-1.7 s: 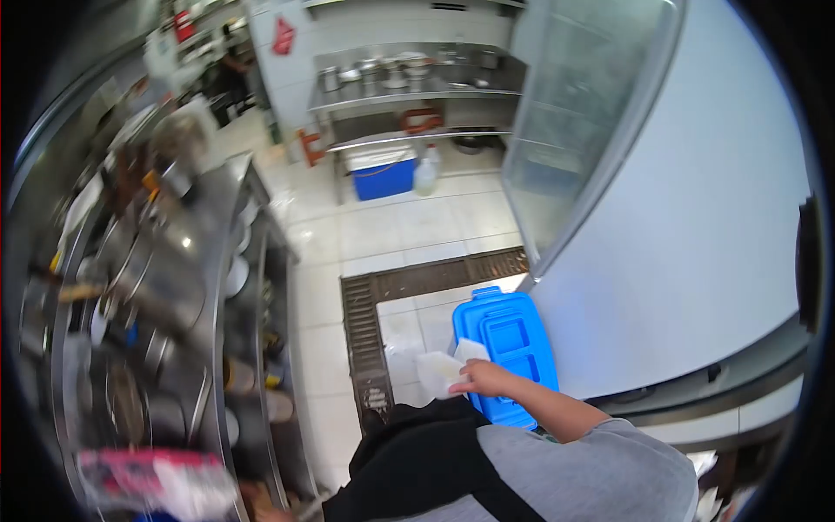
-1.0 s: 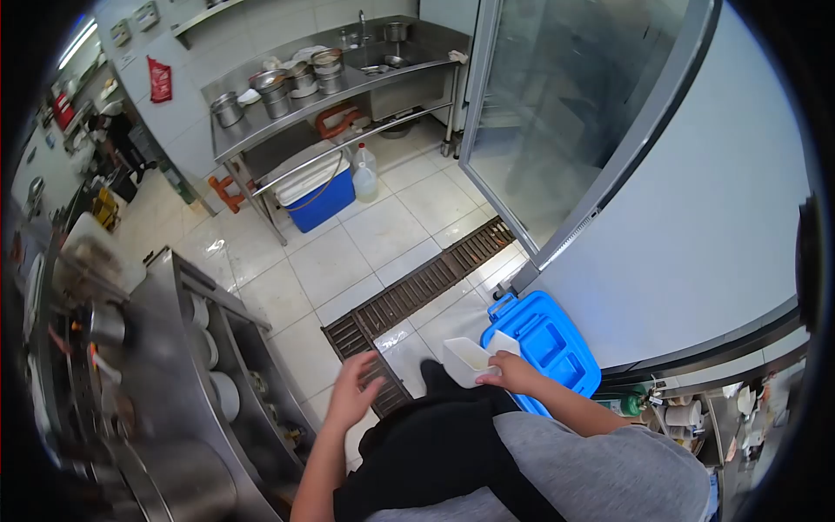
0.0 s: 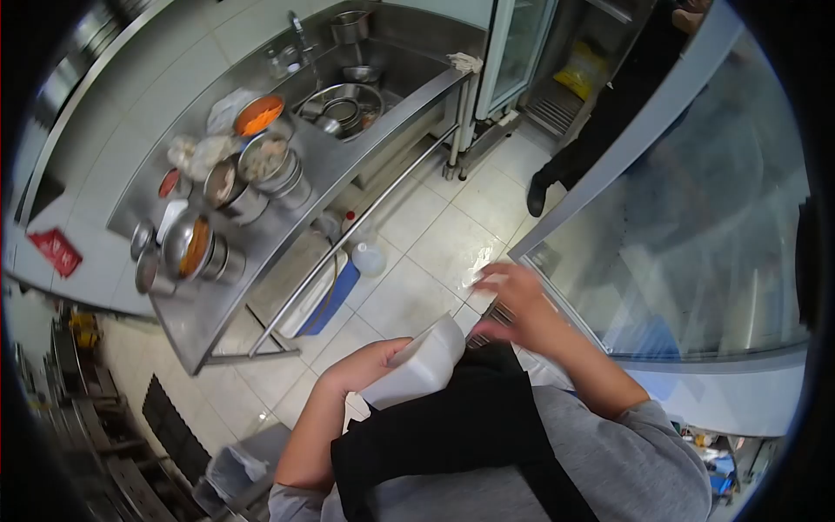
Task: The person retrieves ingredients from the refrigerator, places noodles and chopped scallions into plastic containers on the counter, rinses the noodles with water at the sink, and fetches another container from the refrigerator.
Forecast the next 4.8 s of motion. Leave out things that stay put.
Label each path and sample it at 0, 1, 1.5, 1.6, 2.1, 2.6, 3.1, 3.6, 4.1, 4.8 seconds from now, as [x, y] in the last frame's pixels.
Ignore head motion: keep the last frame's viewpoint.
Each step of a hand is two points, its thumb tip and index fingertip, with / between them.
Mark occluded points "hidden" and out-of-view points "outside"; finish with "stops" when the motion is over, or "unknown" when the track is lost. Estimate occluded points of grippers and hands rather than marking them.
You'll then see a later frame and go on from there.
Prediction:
white rectangular plastic container: [420, 365] [474, 101] [557, 101] [568, 110] [644, 182] [684, 229] [690, 221] [689, 224] [715, 260] [698, 250]
white rectangular plastic container: hidden hidden [580, 106] [590, 117] [662, 183] [698, 241] [701, 226] [702, 229] [728, 254] [705, 244]
glass refrigerator door: [678, 241] [699, 146] [700, 194] [699, 211] [698, 351] [703, 356] stops
white paper cup of chopped greens: hidden [706, 328] [706, 328] [706, 328] [706, 328] [706, 328] [701, 332] [717, 297] [727, 270] [695, 201]
clear round plastic lid: hidden hidden [711, 327] [711, 327] [711, 327] [711, 327] [699, 337] [714, 299] [725, 269] [694, 201]
left hand: [416, 369]/[430, 349] [477, 97]/[480, 104] [567, 100]/[570, 108] [579, 110]/[582, 118] [652, 180]/[655, 185] [689, 230]/[693, 241] [696, 220]/[695, 228] [695, 224]/[693, 231] [718, 252]/[720, 264] [701, 234]/[695, 246]
right hand: [483, 324]/[484, 292] outside unknown

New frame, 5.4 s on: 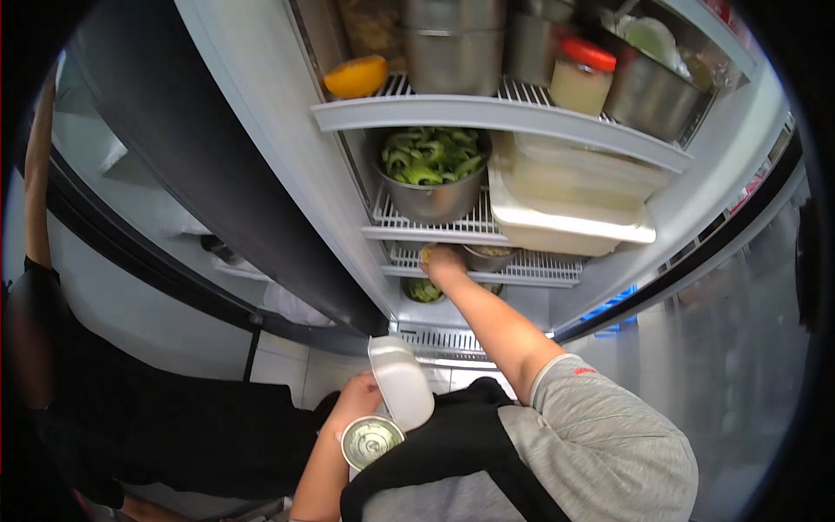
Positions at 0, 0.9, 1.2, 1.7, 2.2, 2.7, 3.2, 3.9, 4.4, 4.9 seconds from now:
white rectangular plastic container: [404, 388] [412, 346] [444, 311] [434, 312] [412, 330] hidden hidden hidden hidden [490, 354]
white rectangular plastic container: [382, 347] [387, 322] hidden hidden hidden hidden hidden hidden hidden hidden
white paper cup of chopped greens: [372, 444] [378, 390] [395, 385] [396, 380] [379, 386] hidden hidden hidden hidden [419, 383]
clear round plastic lid: [372, 444] [378, 389] [395, 384] [397, 378] [381, 384] hidden hidden hidden hidden [419, 381]
small cup of yellow minced garlic: [428, 254] [434, 322] [417, 352] [417, 347] [392, 354] hidden hidden hidden hidden [457, 359]
clear bag of tan food and scallions: hidden outside outside outside outside outside outside outside [799, 224] hidden
left hand: [394, 386]/[402, 380] [399, 325]/[410, 327] [413, 309]/[440, 315] [406, 315]/[433, 321] [378, 326]/[407, 333] unknown
right hand: [419, 265]/[433, 255] [436, 342]/[434, 289] [422, 368]/[410, 318] [429, 359]/[406, 290] outside unknown

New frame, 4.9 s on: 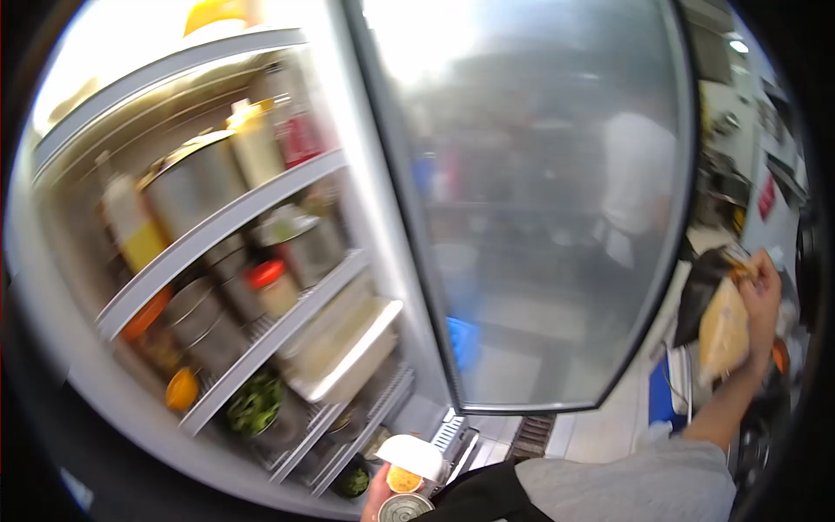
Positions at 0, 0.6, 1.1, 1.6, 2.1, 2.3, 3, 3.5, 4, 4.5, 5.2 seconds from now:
white rectangular plastic container: [412, 455] [514, 430] [540, 478] outside [648, 473] [663, 436] [605, 353] [518, 275] [460, 242] [400, 228] [330, 239]
glass refrigerator door: [541, 209] [541, 209] [560, 201] [614, 243] [567, 276] [567, 276] [567, 276] [567, 276] [567, 276] hidden hidden
white paper cup of chopped greens: [406, 510] [524, 485] [579, 513] outside [677, 464] [686, 424] [641, 351] [541, 280] [478, 244] [411, 232] [345, 236]
clear round plastic lid: [406, 510] [524, 485] [579, 513] outside [677, 464] [686, 424] [641, 351] [541, 280] [478, 244] [411, 232] [345, 236]
small cup of yellow minced garlic: [404, 479] [510, 454] [549, 498] outside [668, 474] [683, 433] [623, 355] [523, 278] [463, 244] [400, 231] [333, 239]
clear bag of tan food and scallions: [724, 329] [681, 299] [634, 348] [641, 366] [614, 362] [613, 333] [606, 299] [605, 273] [528, 247] [460, 226] [369, 235]
plastic bag of dark sauce: [697, 294] hidden hidden hidden [600, 371] [597, 336] [588, 304] [589, 277] [531, 258] [447, 227] [356, 236]
left hand: [386, 457]/[407, 454] [488, 440]/[505, 431] [526, 499]/[534, 482] outside [658, 490]/[644, 479] [673, 449]/[657, 444] [605, 360]/[602, 350] [506, 276]/[514, 274] [450, 242]/[456, 241] [390, 230]/[396, 228] [324, 241]/[328, 239]
right hand: [744, 280]/[748, 277] [687, 276]/[690, 274] [618, 327]/[617, 325] [625, 354]/[622, 353] [608, 358]/[600, 358] [604, 329]/[602, 328] [597, 294]/[593, 293] [594, 271]/[594, 270] [537, 252]/[536, 254] [453, 220]/[453, 219] [362, 230]/[360, 230]

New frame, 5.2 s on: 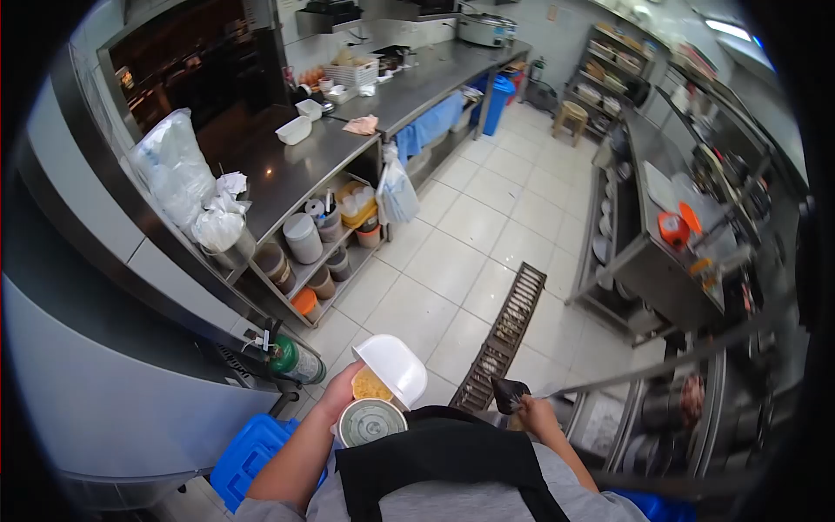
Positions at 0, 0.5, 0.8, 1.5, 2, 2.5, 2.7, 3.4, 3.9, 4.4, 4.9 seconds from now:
white rectangular plastic container: [393, 367] [368, 213] [346, 178] [310, 139] [312, 132] [305, 128] stops
white paper cup of chopped greens: [372, 425] [347, 251] [336, 202] [308, 149] [313, 137] [313, 132] [312, 135] [317, 109] [338, 108] [333, 102] [329, 100]
clear round plastic lid: [372, 425] [347, 251] [336, 202] [308, 149] [313, 137] [313, 132] [312, 135] [318, 109] [339, 108] [334, 102] [331, 98]
small cup of yellow minced garlic: [370, 385] [352, 236] [334, 197] [303, 155] [307, 147] [303, 146] [301, 147] [295, 138] [269, 158] [264, 168] [264, 169]
clear bag of tan food and scallions: [517, 422] [491, 289] [474, 226] [354, 131] [360, 103] stops
plastic bag of dark sauce: [506, 394] [499, 278] [452, 193] [326, 116] stops
left hand: [364, 356]/[388, 362] [342, 200]/[361, 206] [325, 168]/[341, 171] [291, 132]/[305, 134] [293, 126]/[307, 129] [289, 125]/[301, 126] [286, 128]/[299, 128] [280, 121]/[289, 121] [256, 143]/[264, 140] [254, 149]/[250, 154] [313, 94]/[327, 101]
right hand: [520, 409]/[524, 403] [513, 287]/[514, 287] [463, 200]/[466, 197] [340, 109]/[334, 107] [325, 100]/[321, 92] [310, 115]/[309, 113] [314, 115]/[310, 118] [319, 102]/[322, 104] [338, 99]/[342, 100] [332, 94]/[335, 95] [325, 98]/[326, 97]

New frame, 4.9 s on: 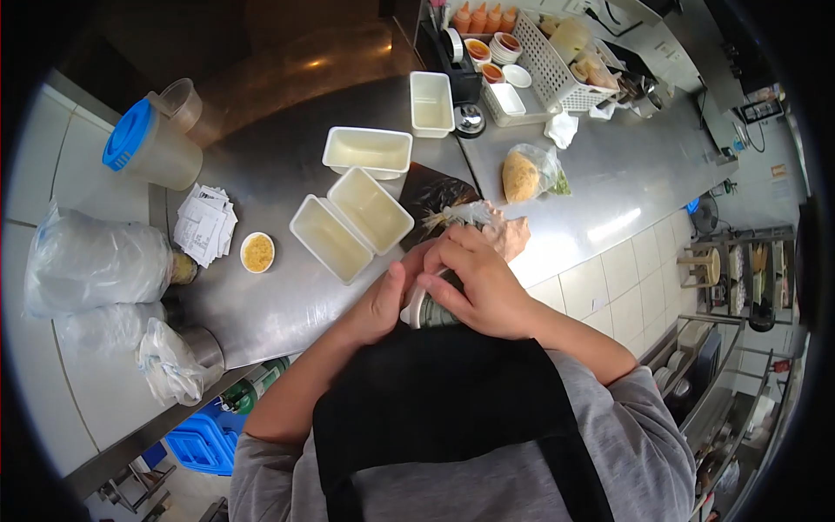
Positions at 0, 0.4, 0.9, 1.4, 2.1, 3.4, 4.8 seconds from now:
white paper cup of chopped greens: [431, 300] [455, 304] [435, 278] [436, 271] [432, 282] [217, 302] [221, 301]
clear round plastic lid: [437, 300] [501, 328] [545, 234] [528, 238] [432, 282] [212, 301] [213, 302]
clear bag of tan food and scallions: [531, 174] [531, 174] [531, 174] [531, 174] [531, 174] [531, 174] [465, 259]
left hand: [393, 258]/[442, 238] [442, 289]/[461, 261] [405, 260]/[427, 229] [402, 256]/[424, 218] [407, 290]/[409, 237] [198, 303]/[177, 296] [481, 254]/[484, 227]
right hand: [427, 281]/[433, 268] [519, 323]/[512, 290] [569, 235]/[571, 234] [542, 232]/[547, 233] [430, 228]/[442, 234] [365, 302]/[358, 278] [507, 267]/[507, 260]

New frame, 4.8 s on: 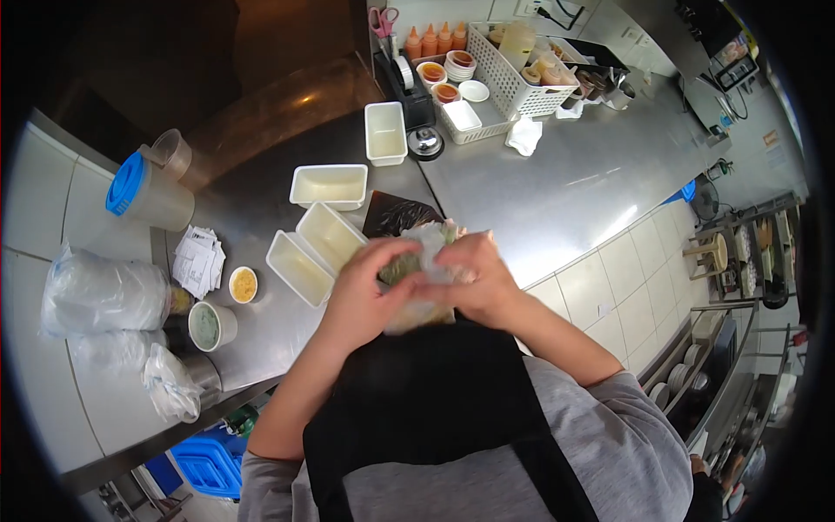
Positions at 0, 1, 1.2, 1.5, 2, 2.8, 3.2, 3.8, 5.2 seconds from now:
clear bag of tan food and scallions: [420, 277] [374, 316] [376, 325] [370, 315] [393, 310] [395, 307] [388, 308] [387, 302] [391, 296]
left hand: [409, 270]/[409, 244] [363, 326]/[355, 311] [373, 337]/[374, 319] [353, 303]/[347, 305] [370, 306]/[367, 291] stops
right hand: [438, 280]/[433, 273] [384, 316]/[380, 305] [380, 317]/[374, 309] [376, 316]/[368, 302] [380, 295]/[382, 295] [381, 293]/[388, 297] [381, 304]/[387, 297] [387, 298]/[392, 289] [391, 299]/[390, 285]

